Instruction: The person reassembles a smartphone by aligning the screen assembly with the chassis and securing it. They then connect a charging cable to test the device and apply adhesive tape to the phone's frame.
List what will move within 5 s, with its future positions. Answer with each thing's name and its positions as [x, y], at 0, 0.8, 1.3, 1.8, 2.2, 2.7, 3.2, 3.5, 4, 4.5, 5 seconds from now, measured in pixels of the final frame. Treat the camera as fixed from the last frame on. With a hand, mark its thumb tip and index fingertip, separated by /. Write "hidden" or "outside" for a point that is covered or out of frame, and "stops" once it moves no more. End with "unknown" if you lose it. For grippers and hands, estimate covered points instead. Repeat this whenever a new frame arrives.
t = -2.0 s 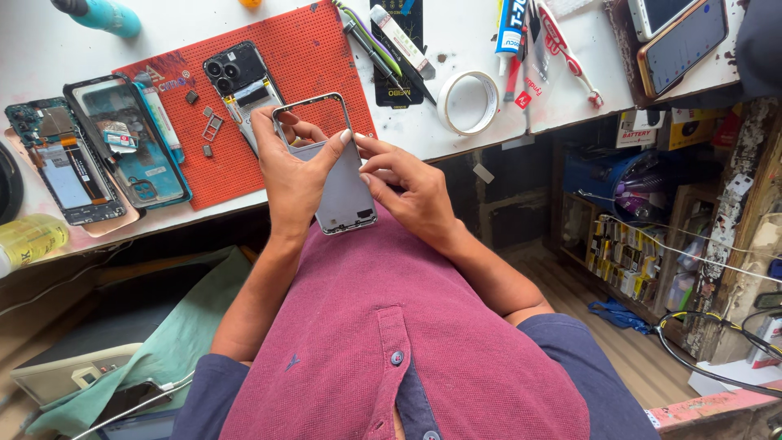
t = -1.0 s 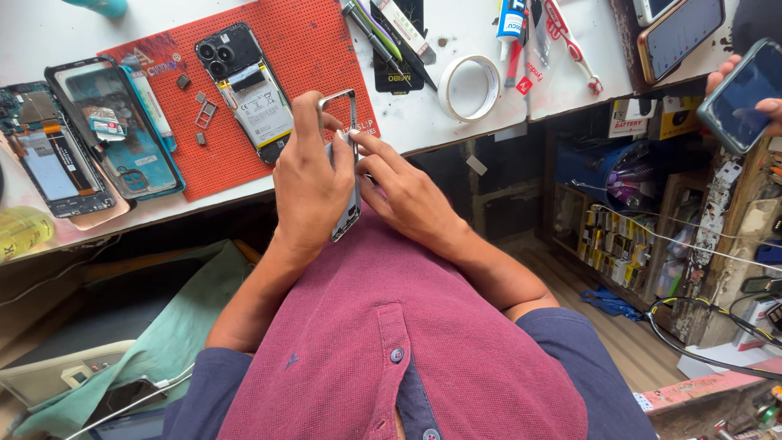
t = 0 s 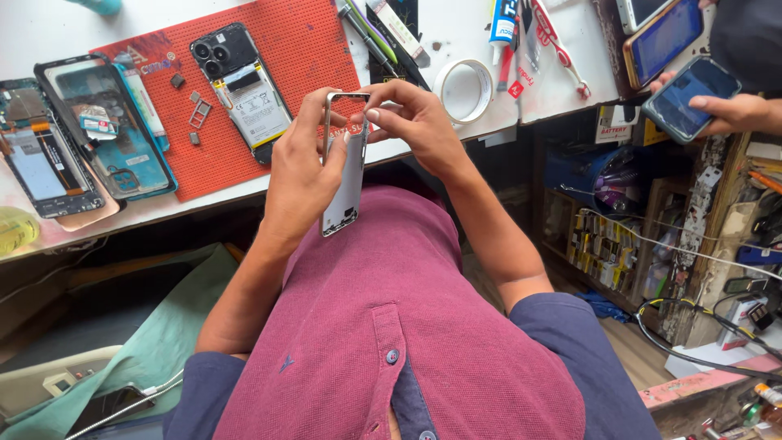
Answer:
silver phone back housing: [346, 164] [335, 146] [336, 144] [342, 143] [341, 141] [343, 141] [345, 140] [344, 139] [348, 142] [347, 141] [356, 149]
left hand: [343, 135]/[331, 91] [362, 159]/[351, 110] [357, 152]/[333, 113] [361, 146]/[328, 105] [359, 143]/[327, 102] [362, 141]/[330, 102] [366, 143]/[332, 107] [365, 144]/[333, 107] [372, 150]/[341, 112] [366, 147]/[334, 110] [366, 154]/[342, 115]
right hand: [371, 113]/[368, 109] [376, 110]/[372, 110] [377, 112]/[373, 112] [373, 121]/[368, 117] [371, 123]/[368, 117] [370, 124]/[369, 117] [371, 125]/[374, 115] [371, 124]/[376, 113] [383, 116]/[378, 105] [374, 132]/[372, 102] [388, 114]/[381, 106]

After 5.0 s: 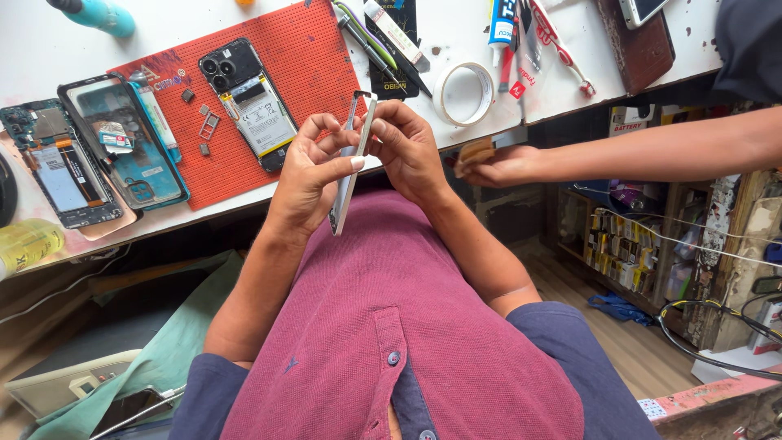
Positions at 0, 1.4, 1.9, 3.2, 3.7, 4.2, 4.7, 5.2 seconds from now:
silver phone back housing: [348, 159] [286, 193] [303, 177] [261, 165] [241, 159] [230, 161] [245, 152] [243, 149]
left hand: [358, 164]/[334, 126] [316, 198]/[278, 178] [275, 205]/[259, 197] [249, 195]/[209, 186] [236, 181]/[197, 180] [236, 177]/[197, 173] [260, 142]/[231, 131] [254, 139]/[223, 128]
right hand: [380, 125]/[373, 117] [334, 186]/[327, 163] [338, 183]/[337, 150] [298, 160]/[288, 138] [279, 133]/[283, 124] [280, 129]/[284, 122] [273, 139]/[279, 132] [276, 139]/[282, 132]

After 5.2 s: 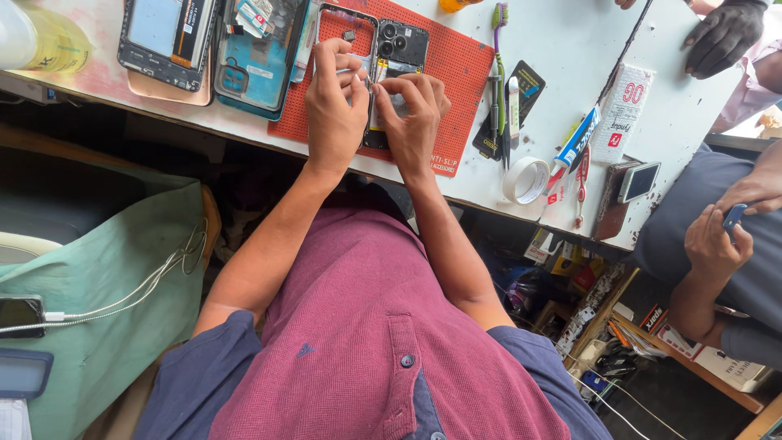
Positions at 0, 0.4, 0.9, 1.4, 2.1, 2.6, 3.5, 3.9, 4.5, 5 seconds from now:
silver phone back housing: [343, 76] [343, 77] [341, 80] [352, 78] [404, 99] [413, 103] [412, 104] [415, 98] stops
black phone chassis with exposed white battery: [395, 84] [395, 84] [394, 88] [408, 88] [453, 108] stops
left hand: [358, 76]/[347, 46] [363, 73]/[351, 46] [362, 74]/[354, 44] [378, 79]/[368, 53] [425, 103]/[420, 81] [427, 103]/[422, 81] [421, 102]/[420, 80] [426, 97]/[426, 76] stops
right hand: [373, 91]/[381, 90] [373, 94]/[382, 91] [403, 112]/[422, 87] [419, 105]/[432, 72] [469, 124]/[480, 97] [469, 135]/[483, 113] [445, 112]/[451, 113] [442, 112]/[449, 113] [443, 104]/[456, 98] [440, 108]/[455, 97]

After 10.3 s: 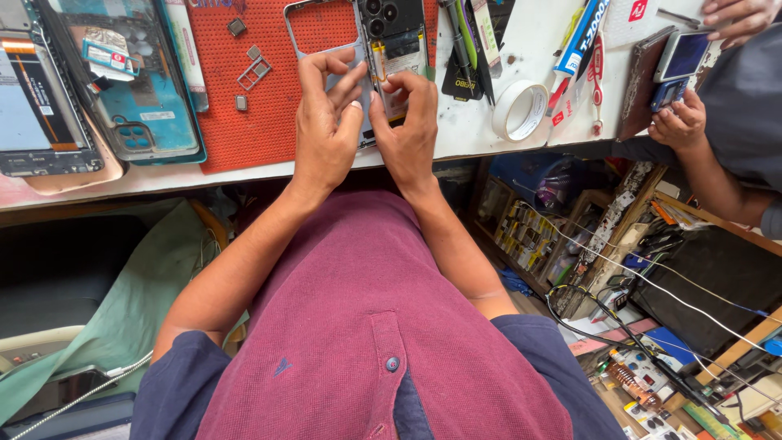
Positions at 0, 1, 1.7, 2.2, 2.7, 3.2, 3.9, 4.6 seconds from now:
left hand: [350, 105]/[341, 70] [347, 99]/[332, 68] [364, 98]/[351, 68] [350, 101]/[343, 76] [370, 64]/[340, 43] [372, 45]/[343, 30] [363, 60]/[340, 41] [353, 63]/[335, 54]
right hand: [373, 97]/[391, 79] [372, 89]/[375, 80] [381, 88]/[383, 71] [374, 87]/[394, 61] [392, 75]/[419, 53] [390, 76]/[414, 52] [373, 82]/[380, 73] [368, 74]/[377, 72]

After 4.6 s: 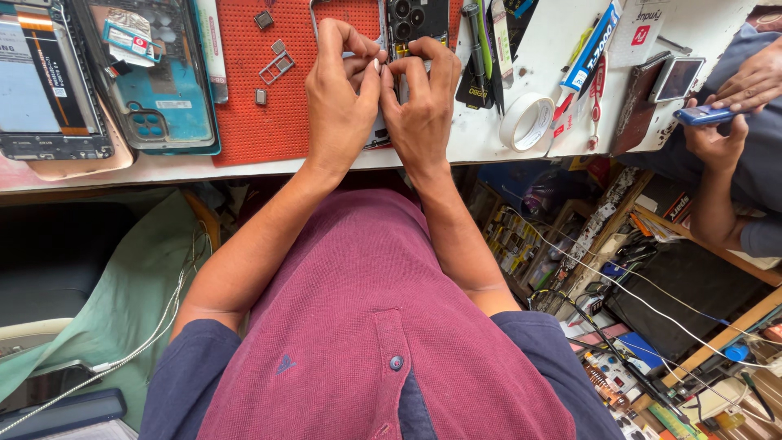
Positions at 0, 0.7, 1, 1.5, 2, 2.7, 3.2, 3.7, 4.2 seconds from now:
silver phone back housing: [351, 71] [352, 71] [353, 70] [354, 67] [355, 66] [357, 70] [362, 71] [364, 72] [368, 77]
left hand: [373, 59]/[356, 48] [374, 66]/[358, 61] [379, 67]/[362, 59] [378, 75]/[364, 63] [380, 77]/[365, 65] [378, 66]/[361, 60] [375, 67]/[367, 57] [383, 60]/[368, 59] [371, 61]/[369, 47]
right hand: [385, 70]/[395, 69] [390, 90]/[390, 72] [387, 90]/[389, 72] [394, 87]/[395, 65] [388, 89]/[393, 63] [387, 91]/[389, 69] [421, 82]/[420, 65] [415, 53]/[411, 30] [451, 69]/[450, 50]

